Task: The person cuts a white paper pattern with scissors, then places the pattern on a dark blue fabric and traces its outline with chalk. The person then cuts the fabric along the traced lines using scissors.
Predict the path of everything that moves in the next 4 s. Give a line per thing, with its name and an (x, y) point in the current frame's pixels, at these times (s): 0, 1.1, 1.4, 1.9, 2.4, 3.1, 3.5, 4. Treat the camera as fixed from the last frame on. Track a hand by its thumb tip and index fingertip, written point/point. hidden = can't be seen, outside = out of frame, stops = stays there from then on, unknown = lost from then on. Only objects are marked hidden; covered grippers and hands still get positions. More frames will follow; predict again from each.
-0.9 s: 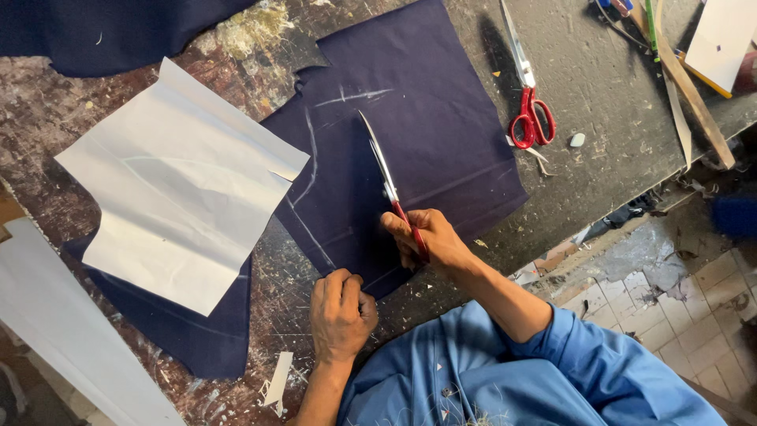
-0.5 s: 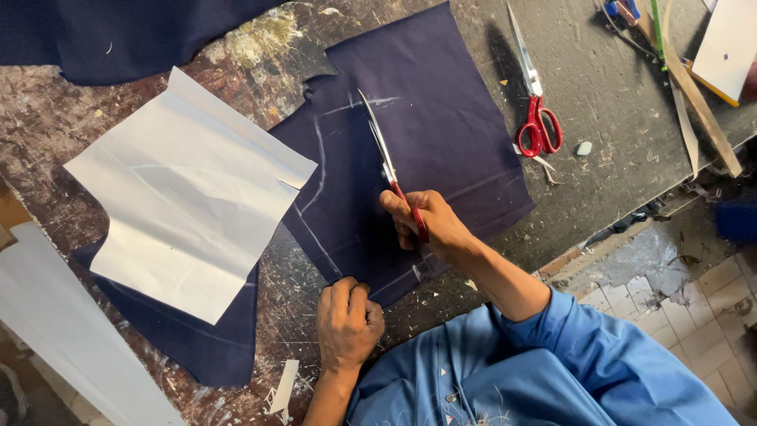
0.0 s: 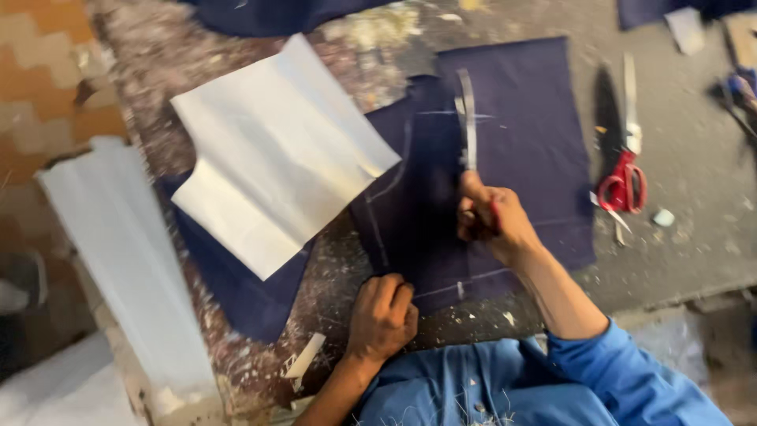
red-handled tailor's scissors: (472, 160) (527, 262) (505, 284) (479, 254) (475, 250) (633, 260) (541, 248) (589, 229)
dark blue fabric piece with chalk outline: (414, 195) (344, 287) (343, 299) (351, 283) (353, 286) (374, 307) stops
left hand: (403, 300)/(407, 288) (343, 371)/(333, 351) (412, 294)/(403, 284) (430, 260)/(427, 255) (433, 261)/(430, 257) (484, 308)/(468, 304) (476, 304)/(475, 299) (479, 297)/(477, 292)
right hand: (467, 171)/(467, 205) (558, 284)/(557, 300) (531, 293)/(540, 309) (488, 279)/(512, 288) (482, 276)/(504, 285) (671, 281)/(696, 281) (572, 265)/(593, 250) (630, 248)/(640, 228)

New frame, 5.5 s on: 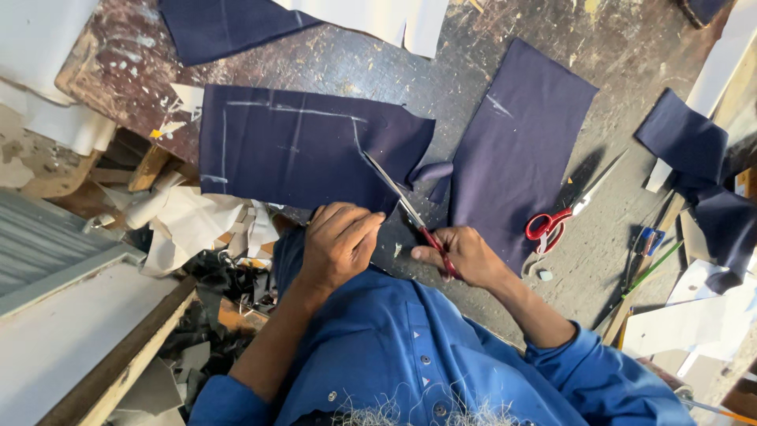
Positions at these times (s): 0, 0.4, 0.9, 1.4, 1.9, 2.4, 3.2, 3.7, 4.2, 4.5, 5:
red-handled tailor's scissors: (415, 220) (403, 210) (386, 184) (412, 216) (442, 305) (410, 251) (409, 233) (402, 204) (439, 251) (427, 270) (421, 229)
dark blue fabric piece with chalk outline: (305, 151) (321, 149) (311, 146) (309, 157) (347, 154) (343, 151) (343, 148) (344, 151) (346, 165) (328, 160) (330, 156)
left hand: (374, 224)/(378, 216) (368, 228)/(368, 223) (353, 221)/(356, 214) (367, 198)/(373, 170) (374, 228)/(378, 214) (379, 218)/(381, 215) (377, 218)/(380, 214) (375, 222)/(376, 217) (313, 214)/(318, 214) (369, 204)/(371, 192) (366, 197)/(372, 194)
right hand: (414, 255)/(435, 267) (395, 240)/(419, 257) (369, 224)/(377, 247) (399, 238)/(402, 262) (455, 336)/(460, 354) (401, 281)/(415, 295) (391, 264)/(411, 284) (385, 229)/(396, 251) (422, 278)/(432, 303) (428, 299)/(428, 310) (413, 259)/(419, 273)

